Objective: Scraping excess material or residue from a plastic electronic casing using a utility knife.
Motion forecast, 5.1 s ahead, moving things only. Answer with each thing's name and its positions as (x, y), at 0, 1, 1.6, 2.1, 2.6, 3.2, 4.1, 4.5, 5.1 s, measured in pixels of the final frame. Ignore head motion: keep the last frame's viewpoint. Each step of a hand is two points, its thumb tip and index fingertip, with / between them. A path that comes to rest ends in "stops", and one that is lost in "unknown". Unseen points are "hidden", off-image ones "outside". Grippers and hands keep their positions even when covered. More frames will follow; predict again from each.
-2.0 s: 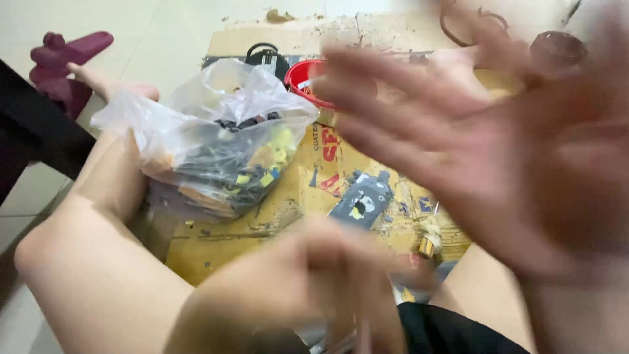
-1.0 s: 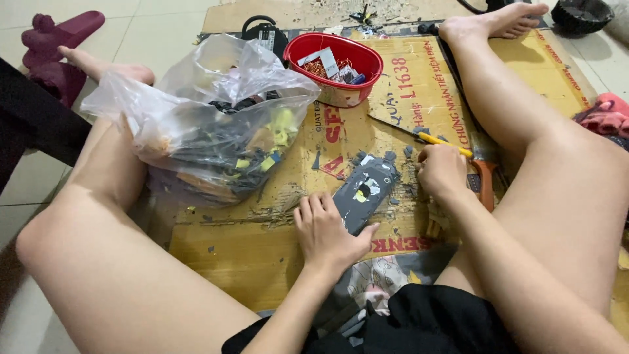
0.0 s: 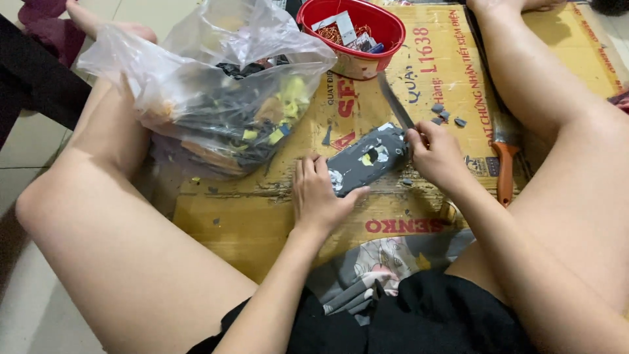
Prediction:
grey plastic electronic casing: (366, 161) (364, 173) (358, 187) (359, 189) (359, 189) stops
yellow-handled knife: (413, 130) (384, 140) (385, 140) (383, 140) (381, 140) (380, 143) (379, 145) (377, 146) (375, 153)
left hand: (362, 195)/(328, 165) (374, 209)/(330, 161) (389, 189)/(353, 125) (385, 187)/(351, 135) (387, 189)/(350, 131) (385, 187)/(353, 138) (383, 189)/(352, 142) (385, 190)/(353, 141) (384, 195)/(357, 147)
right hand: (409, 134)/(408, 141) (378, 129)/(404, 151) (380, 134)/(398, 145) (381, 141)/(399, 155) (380, 139)/(399, 151) (379, 144)/(394, 154) (377, 146)/(393, 155) (375, 147)/(393, 156) (371, 149)/(396, 161)

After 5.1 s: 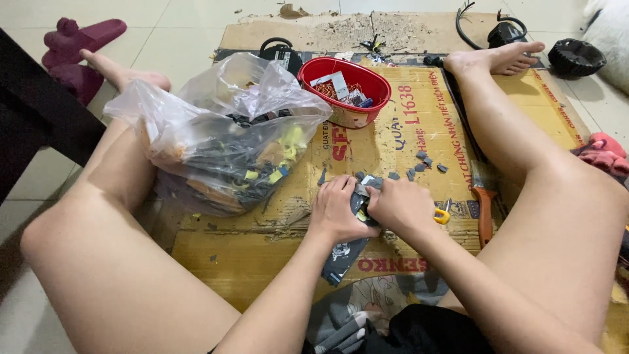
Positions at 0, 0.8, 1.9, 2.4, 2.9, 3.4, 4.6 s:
grey plastic electronic casing: (352, 228) (367, 213) (364, 207) stops
yellow-handled knife: (371, 195) (405, 184) (387, 224) (386, 227) (377, 216) (369, 208) (376, 226)
left hand: (380, 235)/(355, 188) (371, 261)/(328, 220) (368, 250)/(327, 225) (364, 248)/(328, 225) (368, 246)/(329, 224) (365, 241)/(326, 222) (366, 244)/(330, 227)
right hand: (368, 191)/(391, 202) (412, 185)/(405, 200) (395, 232)/(390, 236) (394, 233)/(391, 239) (384, 223)/(384, 226) (387, 221)/(369, 209) (382, 227)/(378, 202)

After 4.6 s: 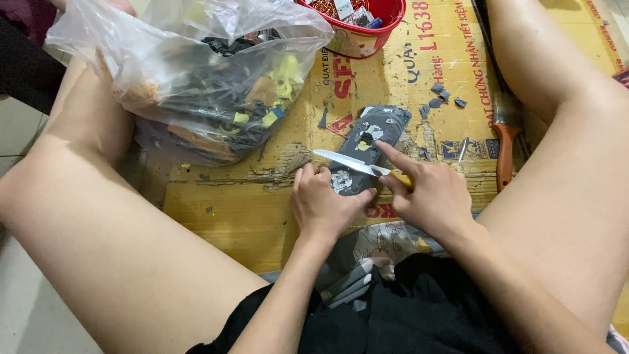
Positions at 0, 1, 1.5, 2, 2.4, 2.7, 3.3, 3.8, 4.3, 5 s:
yellow-handled knife: (381, 172) (369, 157) (422, 136) (381, 141) (385, 158) (370, 188) (364, 172) (352, 163) (371, 183) (363, 159)
left hand: (370, 192)/(331, 174) (369, 189)/(327, 167) (370, 188)/(328, 169) (366, 191)/(328, 162) (349, 198)/(326, 164) stops
right hand: (389, 174)/(385, 146) (375, 163)/(369, 154) (413, 134)/(434, 127) (361, 154)/(375, 169) (373, 153)/(376, 180) (380, 197)/(373, 185) (372, 174)/(371, 145) (360, 169)/(349, 157) (378, 186)/(375, 152) (370, 166)/(362, 150)

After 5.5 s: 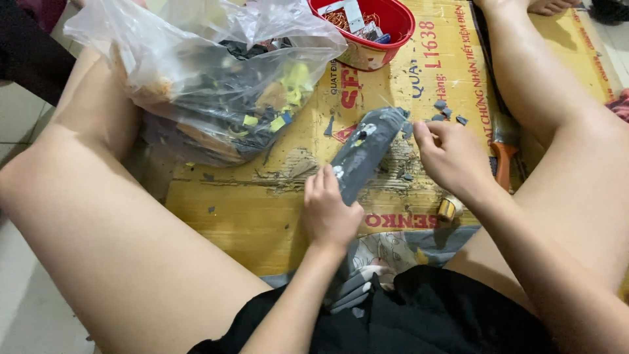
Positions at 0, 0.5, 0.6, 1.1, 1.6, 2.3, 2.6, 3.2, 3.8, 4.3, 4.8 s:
grey plastic electronic casing: (366, 153) (348, 135) (344, 135) (343, 133) (345, 131) (355, 140) (367, 149) (373, 155) (370, 157) (374, 156) (370, 158)
yellow-handled knife: (426, 138) (359, 187) (356, 187) (354, 183) (362, 162) (403, 136) (404, 175) (396, 206) (400, 218) (380, 188) (385, 183)
left hand: (343, 201)/(330, 164) (325, 179)/(318, 168) (320, 177)/(317, 174) (330, 173)/(320, 169) (336, 176)/(317, 160) (338, 181)/(322, 158) (344, 201)/(337, 165) (353, 207)/(344, 174) (355, 211)/(338, 179) (358, 208)/(341, 177) (356, 210)/(339, 174)
right hand: (416, 129)/(410, 141) (356, 195)/(370, 204) (354, 197)/(369, 205) (360, 186)/(372, 195) (361, 171)/(377, 178) (406, 144)/(392, 134) (404, 177)/(413, 187) (406, 216)/(406, 195) (410, 233)/(408, 225) (390, 197)/(390, 200) (392, 186)/(375, 168)

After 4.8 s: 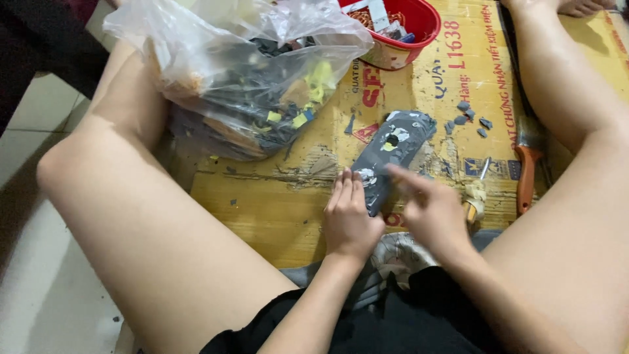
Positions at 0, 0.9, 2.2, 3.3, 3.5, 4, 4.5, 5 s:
yellow-handled knife: (403, 184) (400, 218) (397, 154) (424, 175) (393, 198) (391, 198) (391, 184) (392, 190)
left hand: (372, 211)/(356, 174) (370, 208)/(346, 191) (371, 206)/(344, 176) (363, 174)/(356, 159) (323, 166)/(315, 147) (377, 207)/(336, 175) (379, 200)/(337, 168) (377, 200)/(338, 167)
right hand: (410, 187)/(394, 169) (405, 227)/(399, 186) (409, 162)/(403, 161) (426, 182)/(420, 170) (397, 202)/(397, 174) (391, 202)/(387, 171) (393, 188)/(388, 165) (392, 195)/(384, 170)

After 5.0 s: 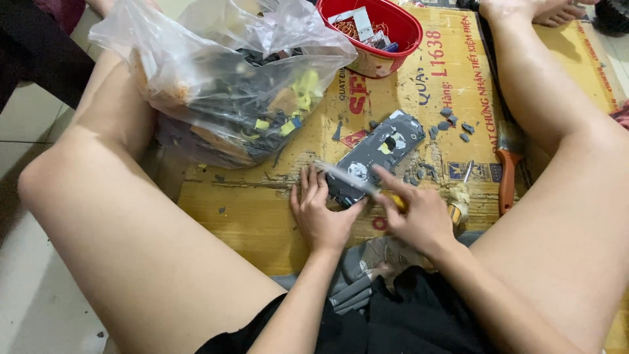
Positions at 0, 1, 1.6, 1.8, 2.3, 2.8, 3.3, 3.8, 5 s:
grey plastic electronic casing: (376, 157) (369, 148) (359, 119) (361, 114) (368, 107) (382, 103) (376, 96) (355, 97) (373, 107)
yellow-handled knife: (378, 193) (461, 154) (432, 123) (393, 126) (377, 113) (390, 106) (387, 98) (371, 106) (397, 141)
left hand: (364, 202)/(325, 170) (375, 173)/(337, 132) (358, 117)/(314, 60) (328, 60)/(327, 55) (348, 28)/(340, 60) (369, 13)/(368, 55) (368, 23)/(363, 61) (318, 35)/(349, 59) (361, 43)/(369, 65)
right hand: (378, 197)/(371, 173) (455, 152)/(440, 163) (435, 113)/(411, 120) (394, 119)/(385, 84) (381, 115)/(377, 67) (389, 110)/(384, 68) (388, 110)/(380, 79) (378, 111)/(364, 86) (392, 144)/(394, 99)

